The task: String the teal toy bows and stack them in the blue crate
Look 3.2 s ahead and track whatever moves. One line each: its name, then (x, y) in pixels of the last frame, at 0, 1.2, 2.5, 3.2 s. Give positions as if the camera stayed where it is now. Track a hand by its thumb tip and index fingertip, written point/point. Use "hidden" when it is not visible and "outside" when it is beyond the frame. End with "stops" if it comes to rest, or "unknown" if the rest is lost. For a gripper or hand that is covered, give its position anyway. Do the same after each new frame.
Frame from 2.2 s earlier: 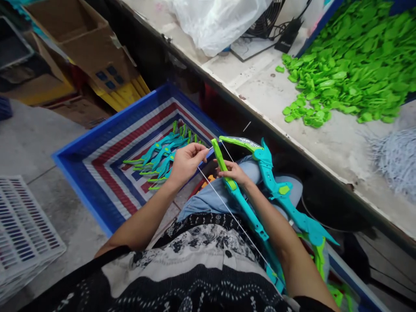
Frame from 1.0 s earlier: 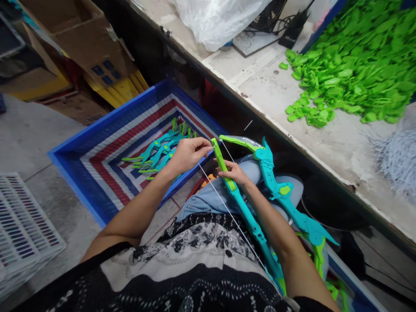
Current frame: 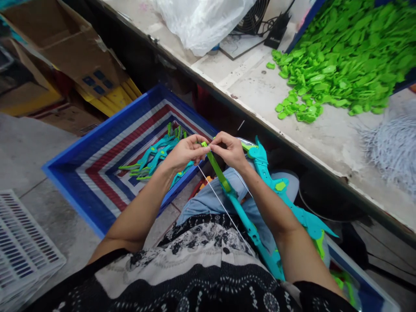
teal toy bow with green tips: (252, 232) (255, 223) (253, 226) (255, 227)
white bow string: (224, 208) (245, 208) (233, 208) (230, 222)
left hand: (211, 148)/(208, 144) (209, 134)/(207, 135) (212, 144)/(211, 146) (195, 185)/(199, 182)
right hand: (209, 145)/(211, 149) (211, 133)/(206, 130) (215, 144)/(212, 147) (261, 181)/(273, 171)

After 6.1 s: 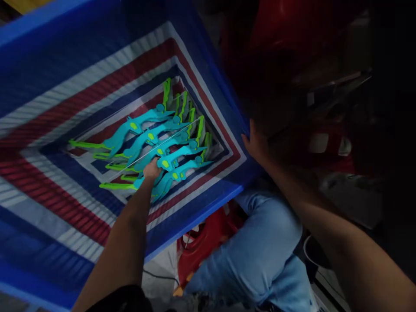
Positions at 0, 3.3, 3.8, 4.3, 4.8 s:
left hand: (162, 166)/(158, 159) outside outside unknown
right hand: (243, 134)/(249, 118) outside/(266, 305) unknown

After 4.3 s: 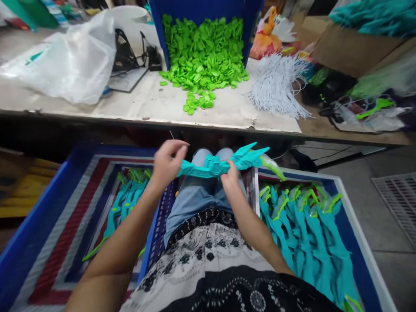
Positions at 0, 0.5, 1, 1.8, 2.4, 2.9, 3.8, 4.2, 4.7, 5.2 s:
teal toy bow with green tips: hidden (211, 164) (209, 159) (212, 159) (214, 161) (215, 161) (215, 158) (219, 156) stops
small green plastic cap: hidden hidden (211, 107) (232, 122) (217, 159) (217, 162) hidden hidden hidden hidden
small green plastic cap: hidden hidden hidden (216, 114) (216, 114) (216, 114) (226, 116) (229, 120) (219, 158) (220, 163)
left hand: (183, 149)/(185, 146) (213, 169)/(215, 157) (216, 164)/(212, 152) (210, 158)/(210, 151) (219, 150)/(218, 154) (220, 156)/(220, 156) (216, 162)/(217, 157) (220, 155)/(217, 158) (223, 149)/(219, 156) (222, 158)/(216, 158)

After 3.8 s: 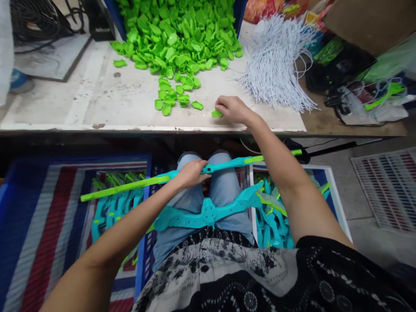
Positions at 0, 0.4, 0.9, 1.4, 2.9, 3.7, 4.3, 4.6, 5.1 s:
teal toy bow with green tips: (208, 213) (208, 213) (208, 213) (208, 213) (209, 210) (213, 198) (214, 197) (211, 198) (207, 212)
small green plastic cap: (216, 114) (221, 118) (211, 170) (213, 174) hidden hidden hidden hidden hidden
small green plastic cap: (197, 106) (197, 106) (197, 106) (197, 106) (207, 108) (215, 201) (214, 205) (211, 206) hidden
left hand: (209, 175)/(208, 166) (213, 168)/(209, 168) (216, 161)/(211, 167) (215, 170)/(207, 168) (211, 218)/(209, 194) (216, 193)/(210, 196) (217, 202)/(211, 197) (215, 203)/(209, 198) (203, 221)/(216, 206)
right hand: (214, 108)/(213, 111) (219, 116)/(220, 112) (214, 177)/(210, 172) (210, 176)/(215, 158) (205, 113)/(207, 110) (219, 208)/(214, 202) (212, 205)/(215, 186) (211, 208)/(212, 187) (191, 97)/(191, 102)

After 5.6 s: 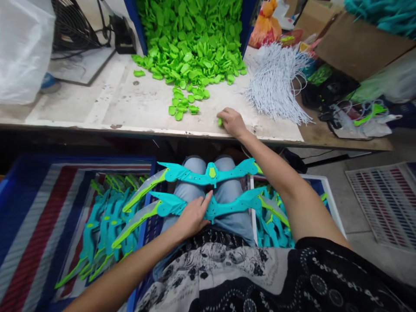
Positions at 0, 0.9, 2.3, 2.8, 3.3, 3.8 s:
small green plastic cap: (220, 121) (219, 201) (209, 202) stops
white bow string: hidden hidden (278, 103) (285, 120) (292, 151) (283, 151)
white bow string: hidden hidden (278, 103) (286, 120) (295, 153) (290, 153)
left hand: (208, 220)/(213, 191) (217, 200)/(218, 200) (214, 186)/(211, 180) (219, 181)/(215, 176) (263, 217)/(259, 219) (277, 215)/(274, 215)
right hand: (222, 116)/(215, 114) (221, 207)/(215, 200) (275, 117)/(275, 113) (284, 136)/(285, 133) (296, 198)/(297, 198) (291, 215)/(289, 217)

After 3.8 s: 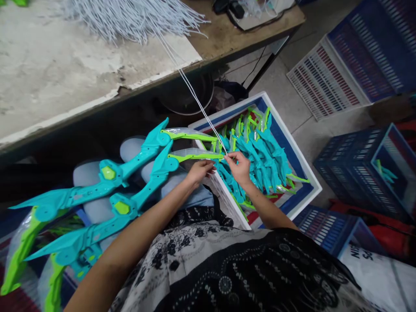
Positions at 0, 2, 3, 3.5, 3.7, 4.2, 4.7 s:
teal toy bow with green tips: (122, 209) (125, 228) stops
small green plastic cap: (122, 207) (125, 226) stops
white bow string: (190, 88) (191, 198) stops
white bow string: (192, 88) (195, 91) (188, 81) (186, 88) (170, 112) (100, 214) (79, 226)
right hand: (225, 156)/(226, 158) (225, 154)/(226, 153) (212, 147)/(212, 147) (211, 149)/(218, 136) (211, 147)/(223, 129) (179, 142)/(180, 133) (96, 194)/(71, 190)

